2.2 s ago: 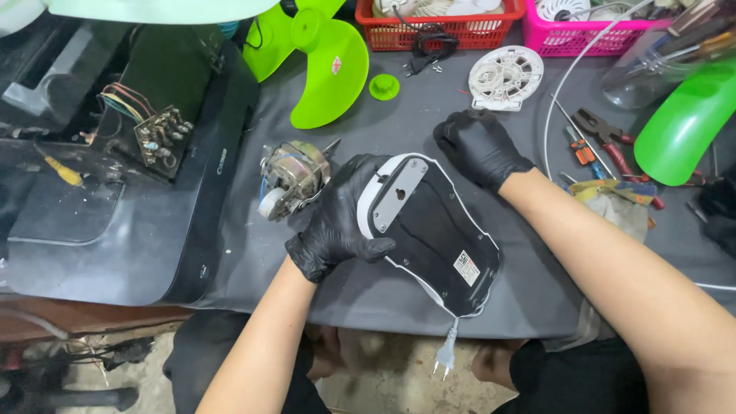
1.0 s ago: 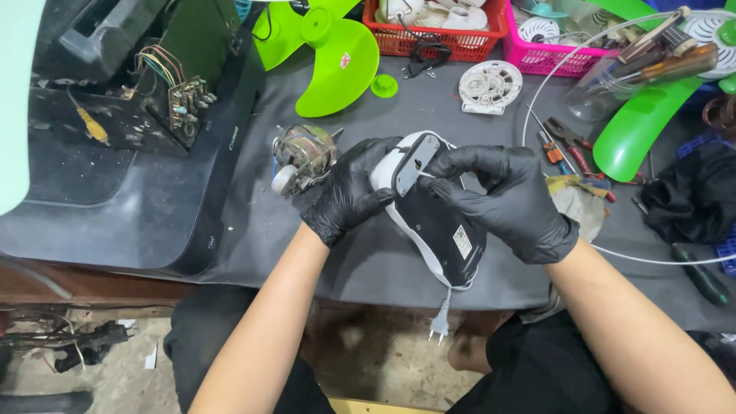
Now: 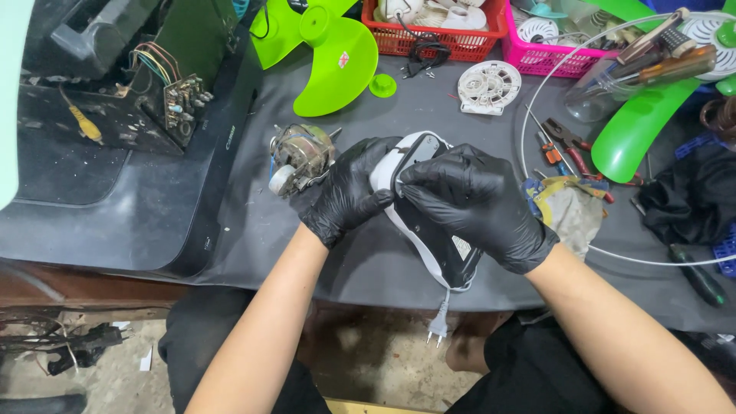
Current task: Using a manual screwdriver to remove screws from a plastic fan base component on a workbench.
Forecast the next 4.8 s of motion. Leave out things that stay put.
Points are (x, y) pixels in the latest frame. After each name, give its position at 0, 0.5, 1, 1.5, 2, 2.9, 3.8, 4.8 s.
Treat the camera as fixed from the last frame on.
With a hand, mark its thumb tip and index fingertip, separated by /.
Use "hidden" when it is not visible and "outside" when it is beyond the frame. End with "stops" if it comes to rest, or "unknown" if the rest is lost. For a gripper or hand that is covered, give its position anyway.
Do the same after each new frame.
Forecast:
stubby amber-handled screwdriver: hidden hidden hidden hidden (470, 160) (490, 165) (471, 178) (453, 185)
left hand: (402, 198)/(405, 141) (401, 197)/(405, 140) (414, 181)/(410, 160) (408, 183)/(412, 170) (413, 181)/(418, 164) (403, 177)/(410, 169) stops
right hand: (409, 188)/(410, 171) (405, 181)/(406, 179) (414, 182)/(409, 180) (412, 185)/(412, 169) (475, 180)/(476, 152) (495, 182)/(506, 146) (473, 193)/(487, 158) (461, 216)/(462, 184)

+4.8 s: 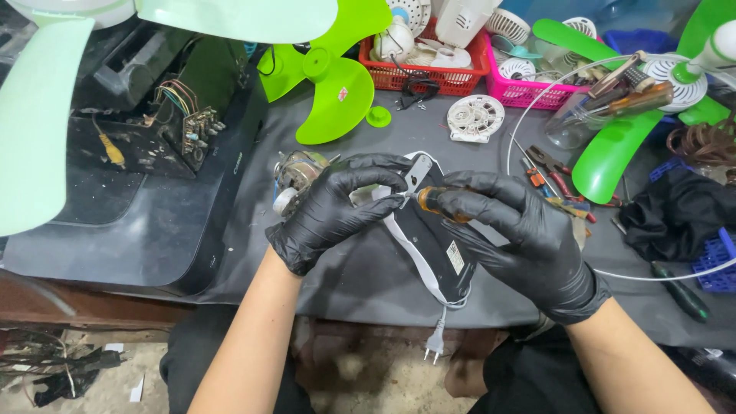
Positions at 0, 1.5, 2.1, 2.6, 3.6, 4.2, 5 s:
right hand: (451, 228)/(450, 199) (468, 232)/(475, 195) (470, 221)/(463, 187) (461, 225)/(470, 191) (469, 229)/(466, 188) (471, 226)/(463, 187) (462, 217)/(477, 182)

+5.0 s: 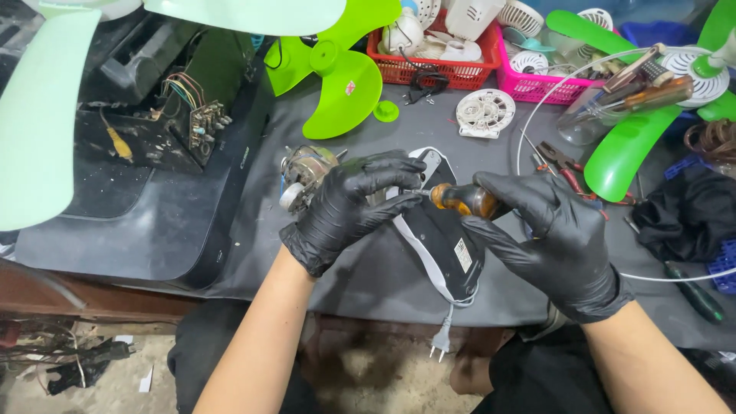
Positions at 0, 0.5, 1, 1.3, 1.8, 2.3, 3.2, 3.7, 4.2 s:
right hand: (471, 216)/(487, 180) (475, 213)/(478, 179) (473, 220)/(475, 175) (467, 219)/(482, 177) (473, 207)/(483, 178) (464, 209)/(473, 169) (477, 206)/(485, 168) (476, 200)/(482, 168) (471, 206)/(477, 174)

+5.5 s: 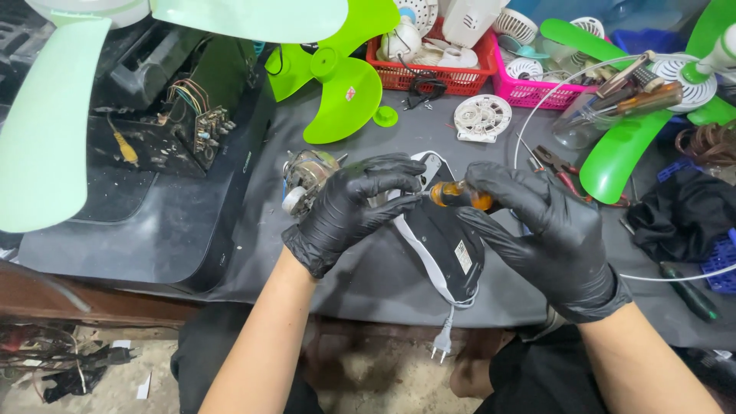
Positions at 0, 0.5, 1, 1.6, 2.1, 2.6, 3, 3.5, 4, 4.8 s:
right hand: (469, 212)/(485, 178) (484, 214)/(476, 189) (485, 224)/(475, 195) (481, 222)/(477, 189) (483, 218)/(472, 194) (480, 214)/(487, 177) (485, 213)/(470, 185) (475, 212)/(484, 167) (480, 218)/(480, 188) (471, 212)/(482, 190)

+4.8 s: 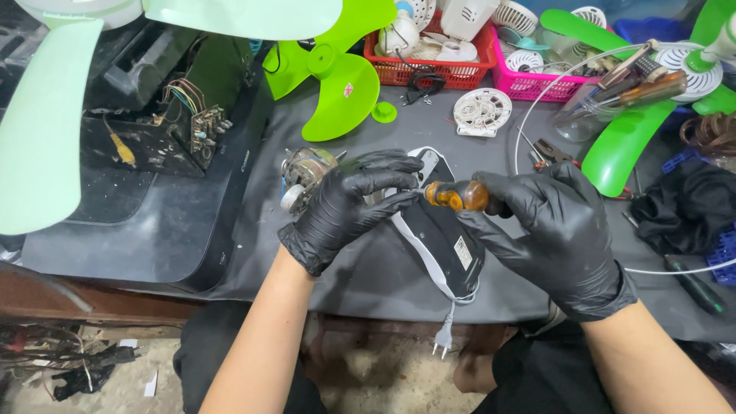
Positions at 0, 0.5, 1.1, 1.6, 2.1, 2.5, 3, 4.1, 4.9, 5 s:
left hand: (414, 198)/(416, 185) (414, 197)/(417, 182) (414, 198)/(418, 182) (415, 198)/(415, 183) (415, 200)/(417, 185) (415, 198)/(412, 187) (414, 210)/(415, 185) (412, 228)/(420, 179) stops
right hand: (470, 207)/(480, 184) (470, 212)/(477, 174) (469, 214)/(470, 172) (471, 217)/(464, 184) (463, 209)/(467, 172) (473, 213)/(465, 173) (466, 215)/(477, 184) (465, 212)/(469, 185) (477, 208)/(463, 176) (491, 206)/(465, 172)

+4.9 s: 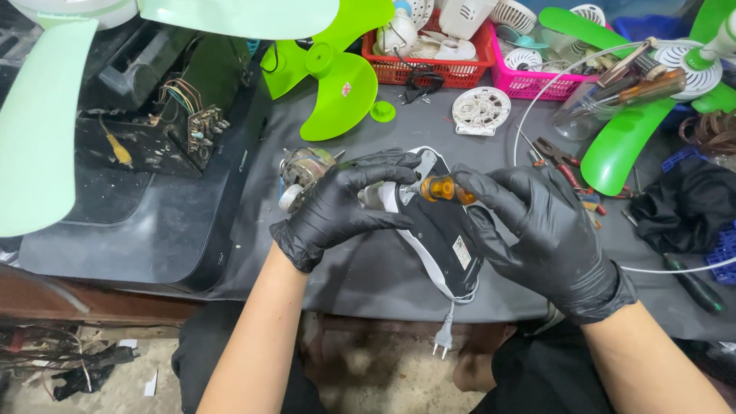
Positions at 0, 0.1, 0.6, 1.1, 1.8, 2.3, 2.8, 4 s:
right hand: (476, 208)/(462, 175) (490, 206)/(464, 172) (477, 208)/(474, 171) (472, 207)/(471, 168) (475, 204)/(459, 163) (460, 196)/(465, 159) (474, 197)/(463, 163) (467, 204)/(469, 172)

